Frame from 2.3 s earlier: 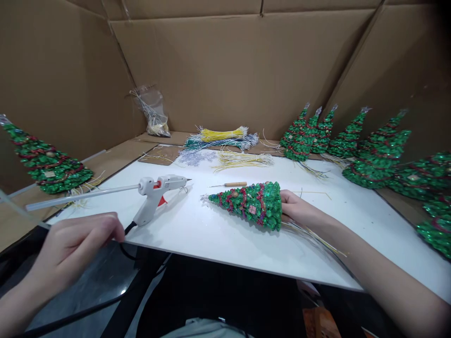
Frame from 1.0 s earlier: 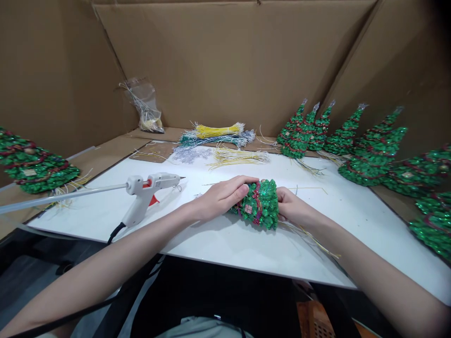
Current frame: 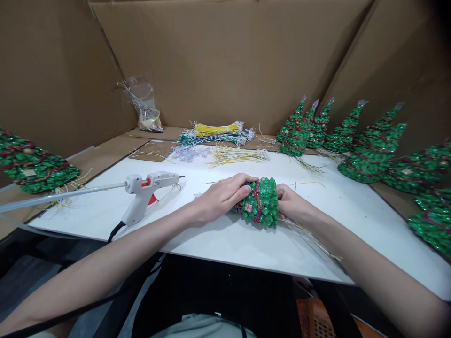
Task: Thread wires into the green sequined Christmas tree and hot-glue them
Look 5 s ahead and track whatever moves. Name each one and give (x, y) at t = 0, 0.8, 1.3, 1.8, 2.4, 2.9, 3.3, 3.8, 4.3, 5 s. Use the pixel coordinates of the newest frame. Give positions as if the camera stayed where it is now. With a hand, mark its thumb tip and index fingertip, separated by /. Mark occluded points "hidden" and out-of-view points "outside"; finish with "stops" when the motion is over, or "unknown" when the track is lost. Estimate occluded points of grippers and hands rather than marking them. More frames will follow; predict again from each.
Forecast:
left hand: (252, 187)/(261, 183) (252, 187)/(260, 184) (251, 190)/(263, 181) (252, 191)/(262, 183) (252, 192)/(262, 183) (253, 192)/(262, 182) (253, 193)/(261, 183) (254, 192)/(262, 183) (247, 187)/(262, 177) (230, 206)/(247, 198)

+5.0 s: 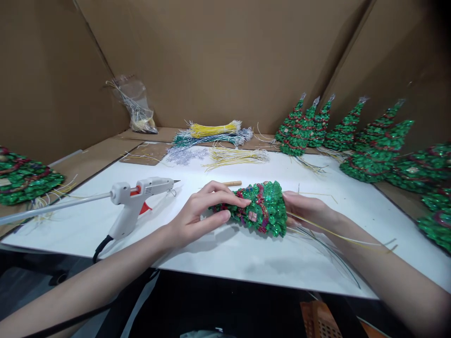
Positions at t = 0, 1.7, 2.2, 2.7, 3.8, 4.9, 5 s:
left hand: (231, 216)/(249, 206) (230, 216)/(251, 209) (232, 219)/(254, 214) (233, 219)/(254, 215) (233, 215)/(253, 209) (241, 168)/(244, 168) (242, 170)/(241, 170)

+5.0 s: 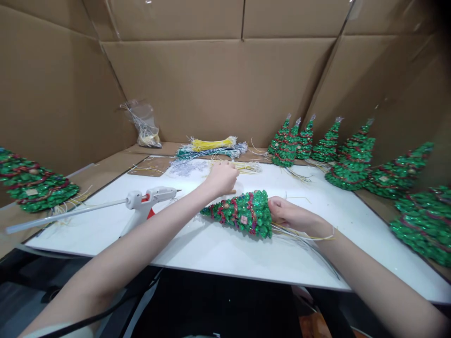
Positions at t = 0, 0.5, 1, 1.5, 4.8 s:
green sequined Christmas tree: (243, 213) (244, 213) (243, 212) (244, 213) (247, 223)
yellow and white wire pair: hidden hidden (215, 169) (199, 182) (163, 199)
left hand: (237, 180)/(236, 180) (238, 176)/(236, 170) (238, 170)/(234, 165) (238, 184)/(236, 180) (233, 211)/(234, 213)
right hand: (269, 204)/(279, 216) (270, 203)/(280, 216) (268, 202)/(279, 215) (269, 203)/(279, 215) (284, 262)/(300, 242)

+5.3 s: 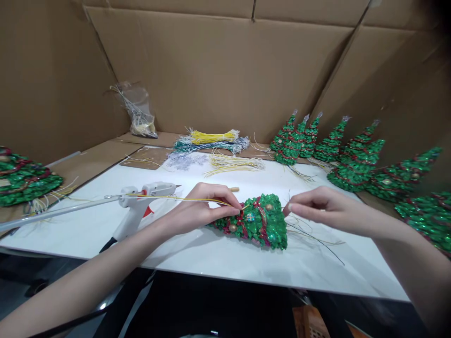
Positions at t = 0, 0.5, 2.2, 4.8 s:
yellow and white wire pair: (163, 198) (167, 192) (174, 203) (193, 154)
left hand: (240, 212)/(239, 214) (242, 203)/(244, 199) (241, 197)/(247, 198) (235, 218)/(247, 210)
right hand: (287, 213)/(293, 225) (276, 196)/(296, 216) (276, 212)/(273, 221) unknown

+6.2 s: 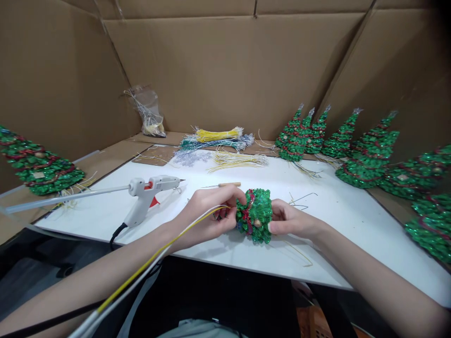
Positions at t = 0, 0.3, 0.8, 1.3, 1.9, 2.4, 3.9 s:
yellow and white wire pair: (163, 250) (168, 251) (182, 260) (175, 253) (176, 256) (172, 256) (174, 259)
left hand: (233, 212)/(242, 209) (234, 212)/(242, 209) (232, 213)/(244, 209) (234, 214)/(247, 208) (235, 210)/(244, 207) (239, 211)/(231, 216) (230, 209)/(234, 217)
right hand: (267, 231)/(253, 224) (268, 231)/(252, 224) (267, 232)/(251, 225) (267, 232)/(252, 224) (267, 232)/(251, 222) (267, 231)/(249, 221) (267, 232)/(245, 215)

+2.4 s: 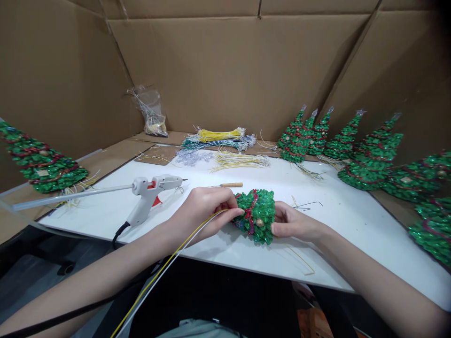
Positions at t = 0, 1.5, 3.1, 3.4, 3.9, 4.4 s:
yellow and white wire pair: (175, 255) (177, 258) (185, 262) (187, 263) (192, 265) (193, 264)
left hand: (242, 212)/(234, 216) (233, 210)/(237, 218) (233, 211)/(238, 214) (228, 211)/(236, 211) (234, 210)/(236, 215) (236, 208)/(234, 216)

